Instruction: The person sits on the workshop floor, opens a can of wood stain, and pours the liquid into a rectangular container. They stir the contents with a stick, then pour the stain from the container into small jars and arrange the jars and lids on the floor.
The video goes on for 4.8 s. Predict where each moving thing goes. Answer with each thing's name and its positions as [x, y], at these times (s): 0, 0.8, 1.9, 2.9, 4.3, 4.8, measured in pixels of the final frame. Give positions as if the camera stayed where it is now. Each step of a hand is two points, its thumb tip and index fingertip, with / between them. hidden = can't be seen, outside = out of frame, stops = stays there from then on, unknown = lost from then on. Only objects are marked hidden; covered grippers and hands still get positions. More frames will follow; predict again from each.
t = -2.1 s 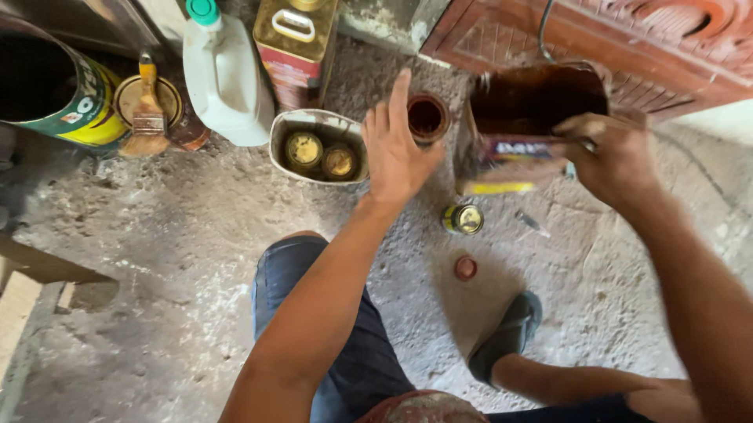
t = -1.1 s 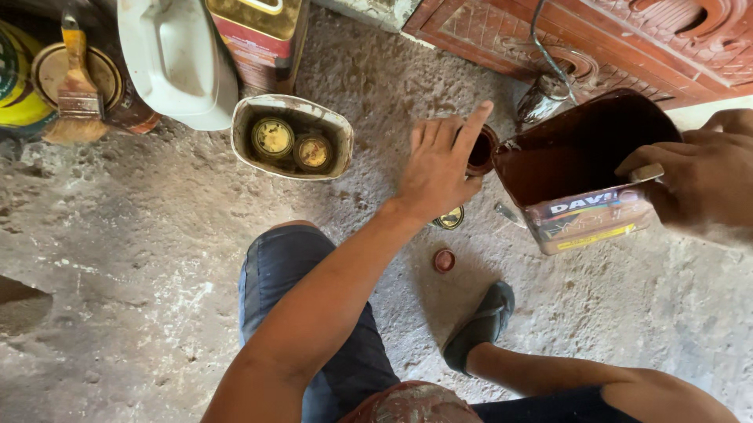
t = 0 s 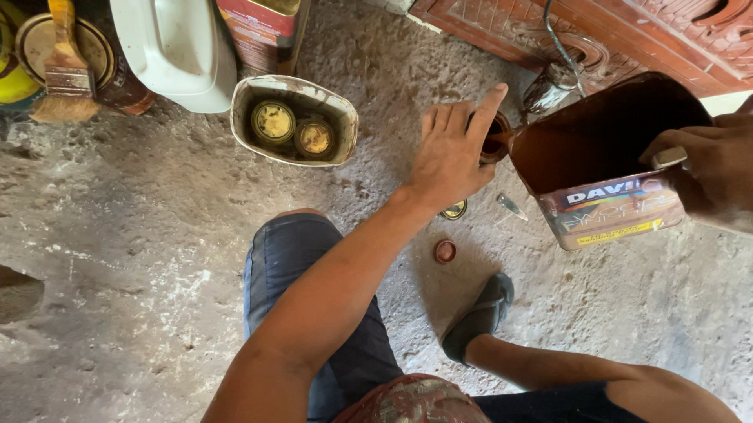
rectangular cut-open Davies tin: [609, 162] [531, 103] [515, 121] stops
small open jar of red-brown tint: [494, 137] [427, 94] [406, 147] [385, 156] [504, 141] [498, 135]
wooden stirring stick: [665, 159] [572, 138] [552, 153] [603, 166] [674, 220] [623, 226]
left hand: [485, 165]/[496, 86] [437, 122]/[405, 40] [413, 162]/[403, 104] [401, 177]/[372, 144] [484, 166]/[504, 111] [479, 163]/[496, 104]
right hand: [647, 178]/[647, 159] [548, 131]/[555, 125] [540, 150]/[551, 142] [591, 165]/[601, 163] [662, 222]/[669, 219] [603, 227]/[618, 223]

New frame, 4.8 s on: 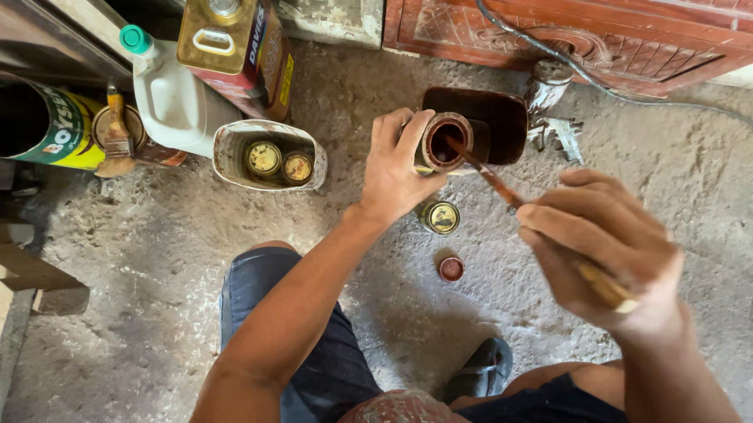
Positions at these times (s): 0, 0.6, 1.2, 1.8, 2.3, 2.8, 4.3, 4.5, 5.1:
small open jar of red-brown tint: [446, 142] [433, 132] [423, 133] [417, 132] [417, 134] [417, 139] [399, 136] [398, 137] [404, 151]
wooden stirring stick: [535, 221] [521, 238] [518, 210] [497, 222] [505, 222] [508, 211] [489, 214] [495, 215] [478, 215]
left hand: [440, 174]/[429, 113] [432, 160]/[414, 104] [428, 157]/[407, 102] [424, 157]/[402, 102] [421, 157]/[399, 104] [416, 160]/[402, 110] [405, 155]/[390, 111] [405, 165]/[391, 116] [405, 174]/[401, 129]
right hand: [516, 225]/[525, 218] [506, 254]/[516, 251] [495, 208]/[503, 190] [476, 216]/[480, 202] [479, 210]/[480, 197] [484, 207]/[487, 196] [467, 230]/[468, 214] [484, 230]/[479, 220] [467, 235]/[459, 221]

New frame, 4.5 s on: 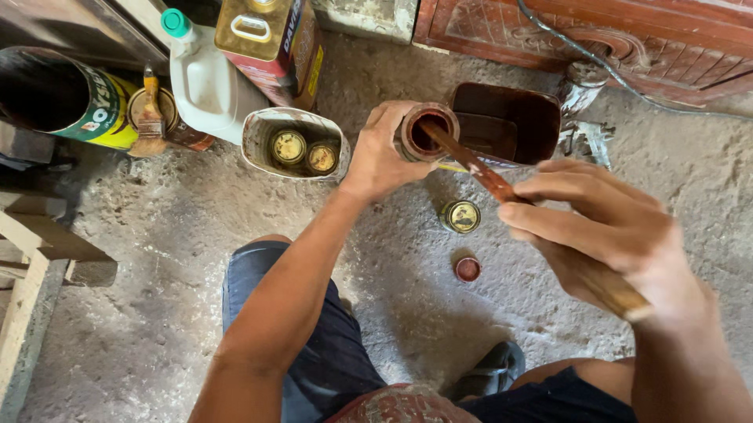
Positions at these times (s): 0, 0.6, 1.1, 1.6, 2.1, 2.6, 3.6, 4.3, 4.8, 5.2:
small open jar of red-brown tint: [428, 132] [434, 146] [437, 147] [436, 143] [439, 144] [439, 146] [439, 149] stops
wooden stirring stick: [529, 214] [512, 213] [537, 213] [523, 212] [540, 198] [545, 194] [538, 207] [536, 206] [549, 208] [559, 207]
left hand: [433, 161]/[424, 110] [433, 170]/[432, 124] [432, 168]/[427, 116] [429, 166]/[425, 114] [431, 169]/[427, 114] [432, 167]/[427, 114] [431, 171]/[427, 119] stops
right hand: [516, 229]/[513, 218] [498, 233]/[492, 218] [500, 208]/[508, 189] [504, 194]/[506, 183] [509, 200]/[509, 186] [509, 209]/[512, 196] [517, 196]/[520, 182] [520, 209]/[520, 192] [525, 209]/[526, 185] [530, 213]/[538, 188]

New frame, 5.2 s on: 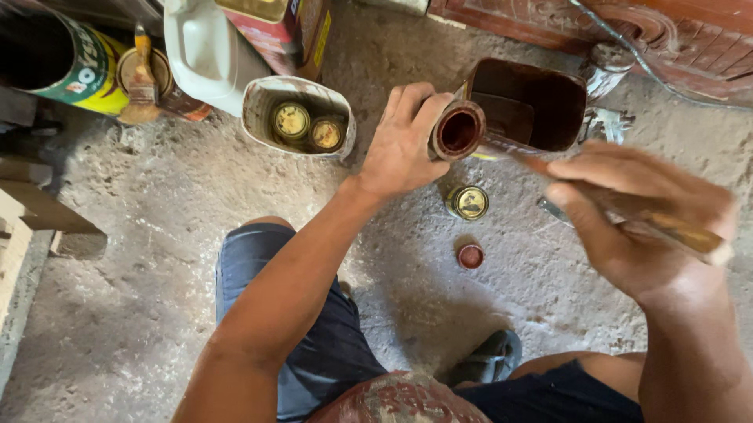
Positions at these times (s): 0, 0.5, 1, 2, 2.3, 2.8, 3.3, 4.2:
small open jar of red-brown tint: [458, 130] [455, 127] [456, 128] [452, 125] [453, 128] [435, 105] [443, 109] [443, 107]
wooden stirring stick: [594, 194] [570, 201] [576, 203] [563, 205] [563, 202] [564, 159] [588, 116] [629, 97]
left hand: [447, 152]/[450, 96] [442, 152]/[446, 92] [442, 150]/[446, 94] [449, 143]/[446, 90] [448, 149]/[448, 94] [437, 128]/[424, 74] [440, 129]/[429, 77] [447, 121]/[432, 82]
right hand: [560, 200]/[572, 172] [531, 190]/[536, 177] [534, 185]/[541, 171] [531, 206]/[533, 188] [539, 202]/[539, 192] [633, 208]/[631, 198] [686, 134]/[682, 129] [752, 130]/[738, 130]

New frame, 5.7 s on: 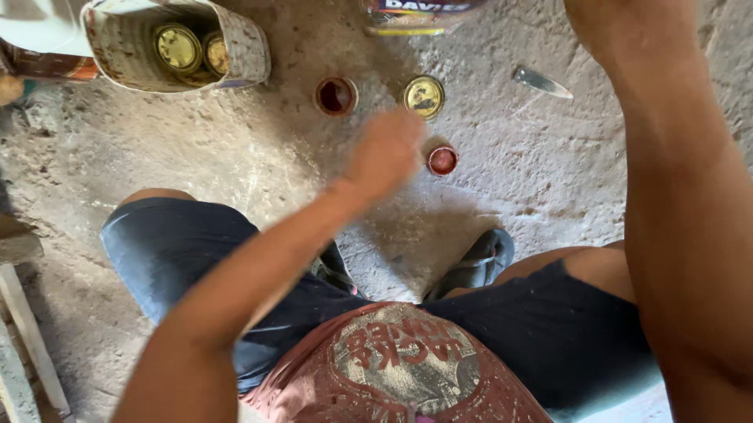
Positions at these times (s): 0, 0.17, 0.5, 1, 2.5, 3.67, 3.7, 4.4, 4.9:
small knife blade: [542, 82] [542, 82] [542, 82] [542, 82] [546, 99] [519, 106] [519, 105] [510, 128] [523, 114]
small can of yellow tint: [178, 49] [178, 49] [178, 49] [178, 49] [178, 49] [503, 112] [503, 112] [497, 116] [483, 109]
round metal lid with yellow underside: [177, 46] [177, 46] [177, 46] [177, 46] [177, 46] [504, 111] [504, 111] [501, 114] [470, 134]
small red-stained lid: [442, 160] [442, 160] [442, 160] [442, 160] [444, 160] [413, 134] stops
left hand: [411, 149]/[415, 133] [453, 187]/[464, 174] [346, 81]/[347, 66] [203, 40]/[195, 38] [453, 195]/[441, 148] [486, 111]/[486, 101] [486, 111]/[487, 100] [474, 127]/[491, 104] [463, 161]/[458, 121]

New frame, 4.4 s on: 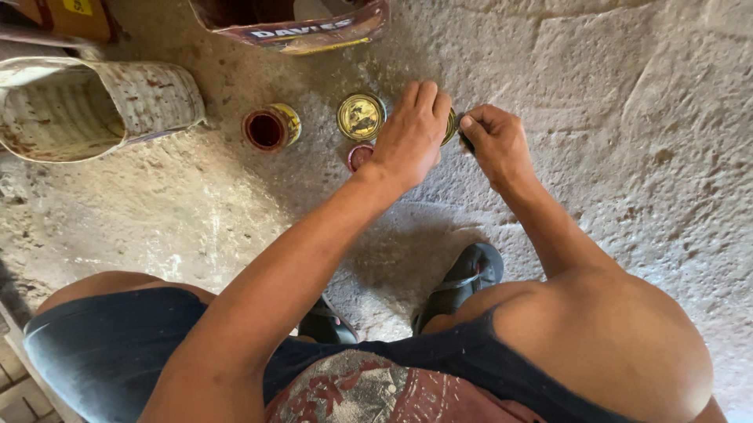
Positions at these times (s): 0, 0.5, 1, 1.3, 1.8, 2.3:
small knife blade: [464, 136] [479, 117] [514, 107] stops
small can of yellow tint: [446, 125] [433, 116] [433, 116] [447, 107] [309, 85] outside
round metal lid with yellow underside: [447, 123] [420, 148] [421, 180] [412, 178] stops
left hand: [429, 138]/[440, 110] [422, 177]/[408, 133] [429, 185]/[413, 134] [449, 136]/[434, 82] [351, 127]/[282, 38] [185, 13]/outside
right hand: [464, 119]/[461, 129] [483, 112]/[484, 111] [535, 90]/[543, 79] outside outside outside

